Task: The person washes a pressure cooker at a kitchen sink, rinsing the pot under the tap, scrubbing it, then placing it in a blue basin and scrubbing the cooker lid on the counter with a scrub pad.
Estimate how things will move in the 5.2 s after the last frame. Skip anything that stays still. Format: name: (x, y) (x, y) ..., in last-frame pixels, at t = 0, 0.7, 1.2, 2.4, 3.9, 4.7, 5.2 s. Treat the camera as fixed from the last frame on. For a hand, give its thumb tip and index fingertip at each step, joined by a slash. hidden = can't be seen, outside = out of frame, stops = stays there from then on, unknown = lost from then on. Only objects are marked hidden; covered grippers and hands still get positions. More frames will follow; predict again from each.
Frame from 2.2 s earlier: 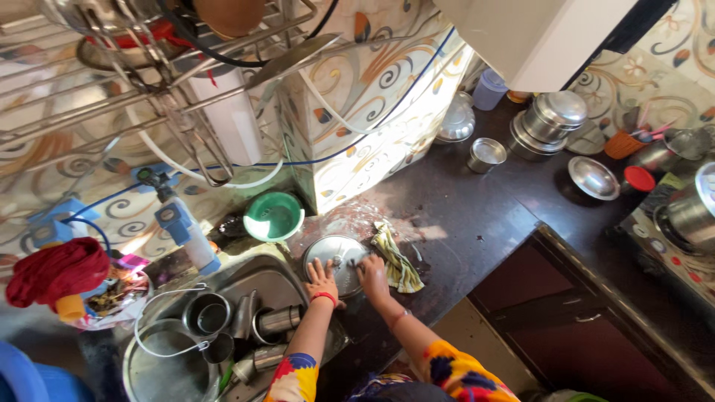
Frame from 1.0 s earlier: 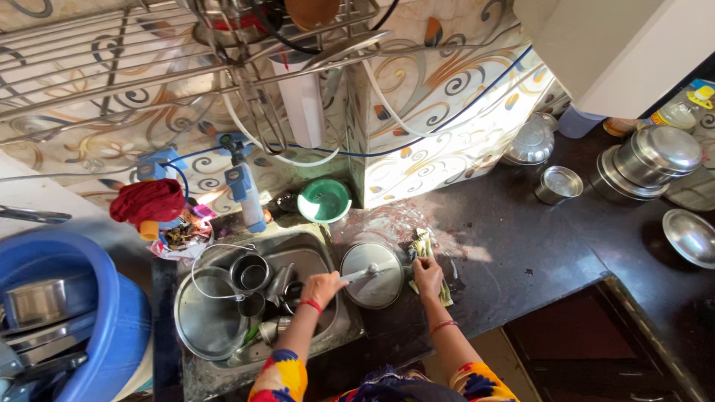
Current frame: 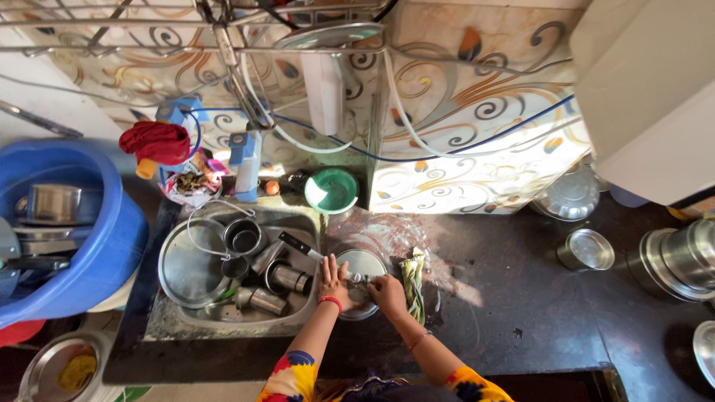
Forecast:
steel pressure cooker lid with black handle: (357, 281) (359, 278) (358, 278) (358, 282) (351, 276) (364, 285) (352, 294)
dark scrub pad: (368, 280) (367, 269) (366, 272) (377, 286) (369, 271) (399, 298) (416, 291)
yellow striped cloth: (414, 284) (414, 284) (414, 284) (414, 284) (414, 284) (414, 278) (419, 269)
left hand: (364, 305)/(343, 258) (368, 301)/(350, 254) (363, 297)/(350, 251) (361, 308)/(346, 262) (348, 279)/(323, 249) (356, 245)/(348, 250) (359, 255)/(352, 263)
right hand: (368, 285)/(371, 283) (366, 272)/(364, 268) (365, 274)/(366, 271) (376, 291)/(377, 289) (370, 277)/(372, 274) (405, 290)/(403, 287) (425, 279)/(421, 278)

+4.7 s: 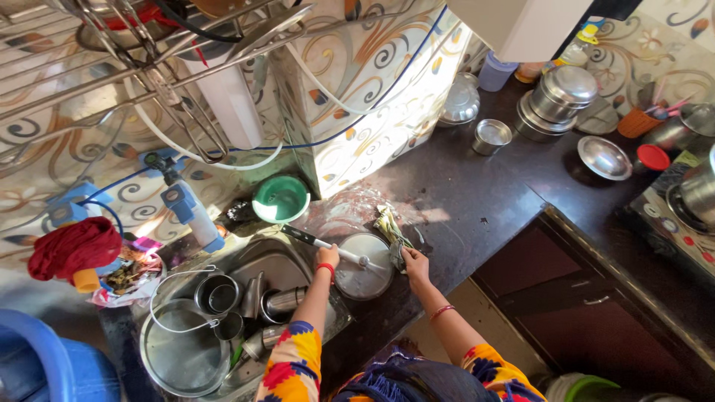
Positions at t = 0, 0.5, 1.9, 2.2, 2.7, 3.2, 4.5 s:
steel pressure cooker lid with black handle: (363, 266) (359, 280) (368, 274) (372, 274) (373, 273) (366, 276) (366, 273)
dark scrub pad: (400, 254) (409, 239) (365, 247) (364, 247) (363, 248) (361, 250) (382, 266)
yellow striped cloth: (394, 234) (394, 224) (415, 230) stops
left hand: (336, 239)/(330, 248) (344, 244)/(342, 256) (385, 298)/(345, 255) (387, 296)/(348, 253) (391, 295)/(348, 252) (374, 297)/(343, 251) (382, 296)/(343, 252)
right hand: (401, 244)/(397, 243) (409, 225)/(405, 228) (361, 247)/(362, 244) (379, 266)/(376, 262) (374, 258)/(374, 255) (360, 254)/(357, 251) (381, 271)/(379, 267)

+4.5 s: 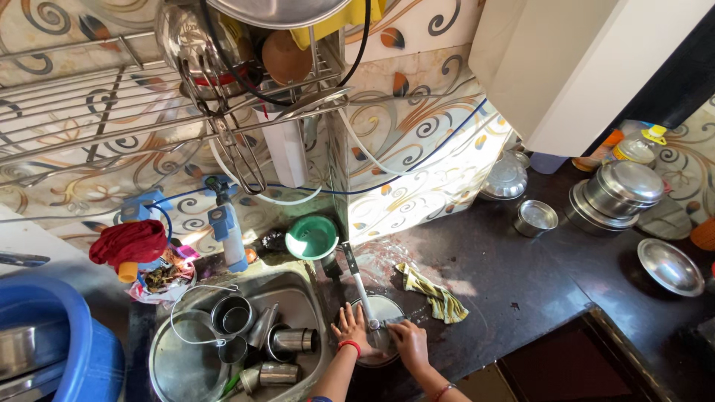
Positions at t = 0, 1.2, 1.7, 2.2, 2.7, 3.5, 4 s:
dark scrub pad: (390, 324) (389, 324) (388, 314) (386, 312) (384, 309) (392, 339) (388, 317)
right hand: (388, 329)/(388, 324) (390, 327)/(390, 323) (391, 318)/(391, 315) (387, 317)/(388, 313) (384, 310)/(383, 305) (397, 346)/(394, 339) (387, 325)/(382, 318)

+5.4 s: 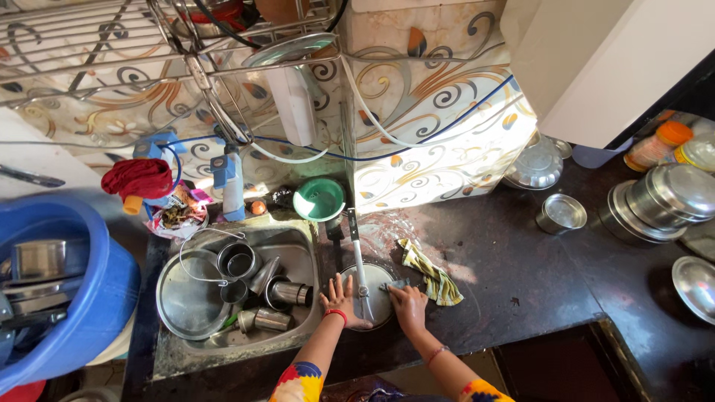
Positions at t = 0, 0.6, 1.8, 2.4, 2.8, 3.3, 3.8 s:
dark scrub pad: (391, 287) (381, 289) (376, 283) (375, 279) (370, 295) (374, 293) (366, 280)
right hand: (390, 295)/(389, 287) (383, 298)/(383, 288) (376, 288)/(379, 282) (378, 283)/(379, 279) (370, 301)/(372, 298) (371, 299)/(372, 294) (365, 281)/(363, 280)

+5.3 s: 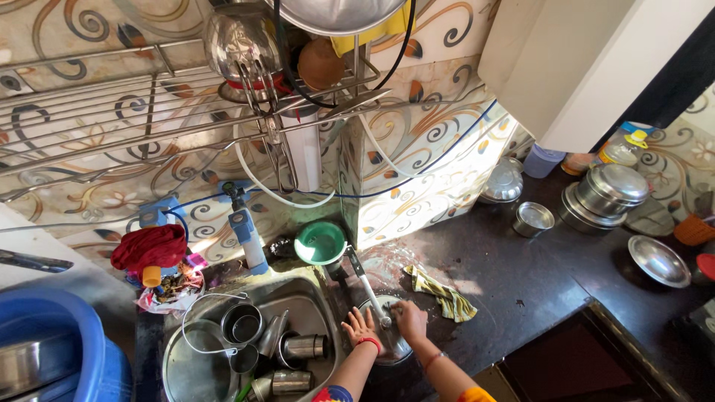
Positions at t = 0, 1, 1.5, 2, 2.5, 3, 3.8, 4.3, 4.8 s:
dark scrub pad: (394, 308) (399, 306) (407, 315) (396, 306) (387, 295) (390, 297) (395, 303) (397, 307) (396, 301)
left hand: (381, 350)/(364, 302) (391, 348)/(368, 301) (402, 353)/(368, 302) (397, 351)/(369, 299) (397, 350)/(369, 299) (392, 350)/(370, 301) (398, 352)/(369, 303) (403, 355)/(367, 303) (405, 351)/(370, 301)
right hand: (391, 308)/(391, 305) (397, 311)/(396, 308) (404, 321)/(403, 317) (391, 306)/(390, 303) (383, 299)/(383, 295) (385, 301)/(385, 297) (390, 308)/(388, 305) stops

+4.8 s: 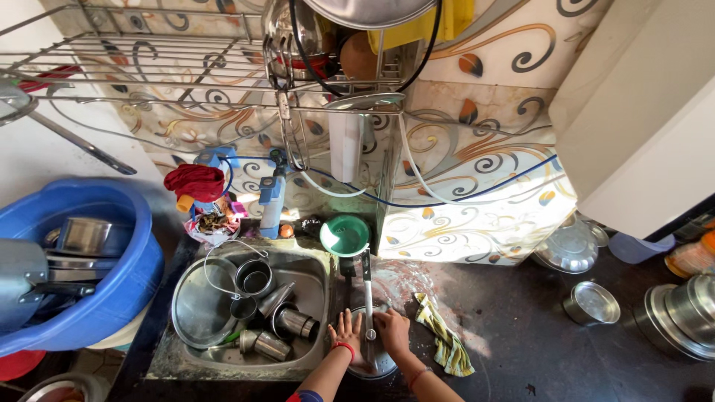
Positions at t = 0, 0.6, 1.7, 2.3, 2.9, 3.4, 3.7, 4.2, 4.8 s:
left hand: (371, 368)/(359, 306) (361, 362)/(355, 309) (362, 360)/(357, 304) (360, 356)/(358, 302) (366, 367)/(356, 305) (365, 366)/(355, 308) (360, 359)/(356, 307) (369, 370)/(355, 308) (365, 367)/(352, 306)
right hand: (374, 318)/(372, 312) (368, 312)/(366, 308) (370, 312)/(369, 309) (371, 314)/(371, 311) (377, 322)/(377, 319) (377, 327)/(377, 326) (375, 330)/(373, 324) (370, 311)/(366, 305) (379, 316)/(380, 311)

